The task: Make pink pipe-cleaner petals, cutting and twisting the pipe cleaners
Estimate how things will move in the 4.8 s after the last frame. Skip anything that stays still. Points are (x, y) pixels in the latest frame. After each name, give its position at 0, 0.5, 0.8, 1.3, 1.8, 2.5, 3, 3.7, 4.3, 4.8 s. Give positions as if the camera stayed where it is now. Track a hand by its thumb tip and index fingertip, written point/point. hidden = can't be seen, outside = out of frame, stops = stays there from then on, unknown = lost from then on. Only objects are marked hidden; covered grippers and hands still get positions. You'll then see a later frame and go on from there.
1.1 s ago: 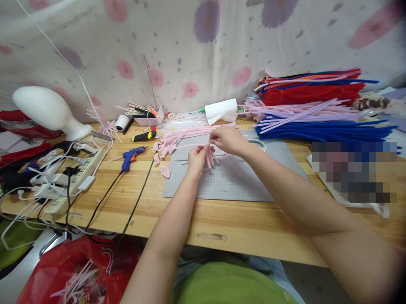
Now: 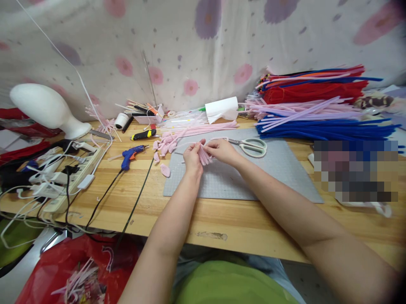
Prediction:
pink pipe-cleaner petal with loose ends: (204, 153) (202, 154) (208, 155) (217, 151) (216, 154) (211, 148) (210, 149) (210, 146) (215, 148) (218, 149)
left hand: (200, 142)/(198, 146) (195, 140)/(198, 143) (203, 140)/(204, 145) (202, 139)/(200, 140) (216, 145)/(215, 146) (209, 136)/(209, 140) (209, 142)/(210, 144) (214, 143)/(219, 145) (217, 144)/(219, 150) (224, 153)/(226, 157)
right hand: (203, 148)/(206, 156) (203, 156)/(205, 164) (210, 150)/(209, 151) (214, 147)/(215, 150) (215, 147)/(218, 152) (209, 148)/(209, 153) (210, 150)/(211, 155) (213, 151)/(213, 157) (215, 139)/(216, 146) (216, 139)/(217, 143)

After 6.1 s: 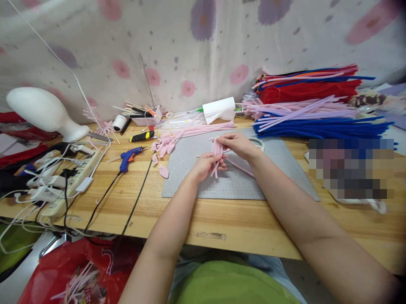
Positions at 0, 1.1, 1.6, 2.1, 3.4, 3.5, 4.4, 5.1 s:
left hand: (224, 156)/(227, 158) (217, 150)/(215, 146) (214, 156)/(214, 156) (215, 156)/(216, 154) (224, 152)/(224, 157) (224, 153)/(224, 157) (229, 154)/(229, 159) (215, 143)/(226, 151)
right hand: (217, 140)/(218, 145) (213, 142)/(213, 145) (212, 144)/(211, 147) (213, 142)/(211, 144) (213, 141)/(216, 147) (213, 141)/(218, 146) (218, 135)/(225, 140) (213, 143)/(219, 146)

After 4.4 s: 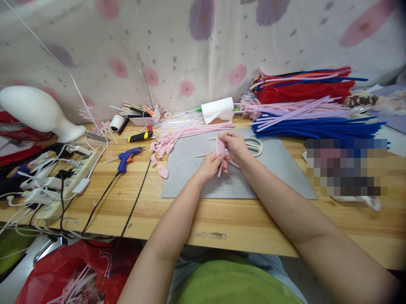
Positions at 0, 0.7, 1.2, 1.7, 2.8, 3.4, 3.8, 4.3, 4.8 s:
pink pipe-cleaner petal with loose ends: (220, 149) (215, 155) (204, 153) (208, 158) (204, 155) (204, 157) (202, 156) (208, 147) (209, 149)
left hand: (228, 153)/(228, 159) (215, 143)/(225, 151) (202, 143)/(203, 142) (205, 144)/(201, 149) (201, 146)/(200, 147) (199, 144)/(198, 147) (200, 142)/(199, 146) (203, 137)/(206, 140) (204, 138)/(207, 142)
right hand: (217, 135)/(224, 140) (212, 142)/(218, 146) (204, 150)/(210, 151) (205, 154)/(210, 154) (204, 157)/(206, 154) (200, 152)/(205, 159) (200, 152)/(203, 159) (204, 149)/(207, 153) unknown

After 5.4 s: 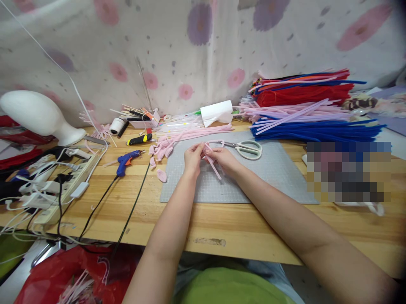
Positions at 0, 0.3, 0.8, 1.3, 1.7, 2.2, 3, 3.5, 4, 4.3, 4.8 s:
pink pipe-cleaner petal with loose ends: (209, 155) (206, 154) (207, 154) (202, 151) (205, 148) (206, 146) (206, 145) (214, 147) (217, 144) (215, 146) (214, 147)
left hand: (205, 142)/(206, 145) (204, 144)/(201, 149) (206, 143)/(210, 150) (200, 143)/(202, 153) (203, 144)/(206, 148) (210, 147)/(213, 149) (212, 147)/(215, 148) (218, 150)/(222, 153) (218, 149)/(221, 155) (218, 153)/(221, 156) (218, 153)/(222, 155)
right hand: (203, 150)/(205, 157) (201, 154)/(203, 160) (202, 151)/(204, 157) (203, 150)/(205, 155) (207, 145)/(207, 152) (208, 148)/(207, 153) (206, 156)/(210, 161) (210, 146)/(215, 151) (212, 143)/(216, 147) (210, 145)/(215, 151) (211, 148)/(215, 154)

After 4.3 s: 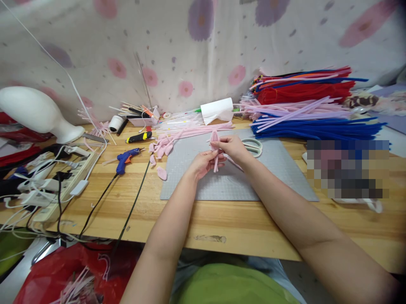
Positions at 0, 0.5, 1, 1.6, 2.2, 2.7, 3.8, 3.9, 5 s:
pink pipe-cleaner petal with loose ends: (215, 144) (215, 144) (214, 145) (214, 144) (215, 146) (199, 142) (213, 146) stops
left hand: (219, 150)/(222, 154) (218, 151)/(222, 153) (216, 147)/(220, 149) (220, 151)/(222, 153) (220, 152)/(222, 155) (204, 145)/(207, 145) (216, 153)/(217, 156) (217, 154)/(218, 156) (214, 147)/(218, 151)
right hand: (211, 143)/(215, 148) (211, 146)/(216, 151) (211, 145)/(215, 150) (212, 143)/(212, 146) (212, 142)/(213, 143) (206, 156)/(209, 156) (217, 151)/(211, 137) (215, 145)/(213, 137) (210, 148)/(210, 143)

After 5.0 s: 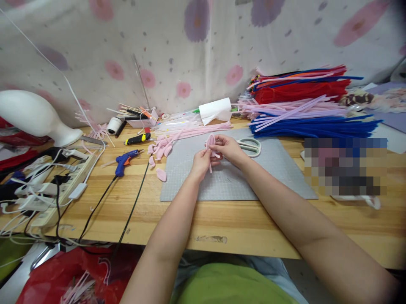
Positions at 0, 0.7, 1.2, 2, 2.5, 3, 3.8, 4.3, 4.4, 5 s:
pink pipe-cleaner petal with loose ends: (211, 146) (211, 146) (214, 145) (210, 144) (209, 146) (211, 145) (214, 144) (215, 145) (215, 145) (220, 147)
left hand: (213, 148)/(217, 152) (216, 151)/(217, 154) (214, 151)/(221, 153) (212, 147)/(216, 149) (215, 150)/(218, 151) (218, 154)/(219, 153) (217, 149)/(219, 153) (221, 152)/(224, 156) (220, 151)/(223, 155) (227, 153)/(227, 158)
right hand: (209, 148)/(209, 144) (209, 147)/(207, 146) (210, 147)/(209, 145) (213, 148)/(213, 148) (214, 150)/(213, 153) (212, 150)/(211, 152) (211, 146)/(213, 144) (214, 150)/(213, 149) (214, 150)/(212, 149) (214, 147)/(207, 145)

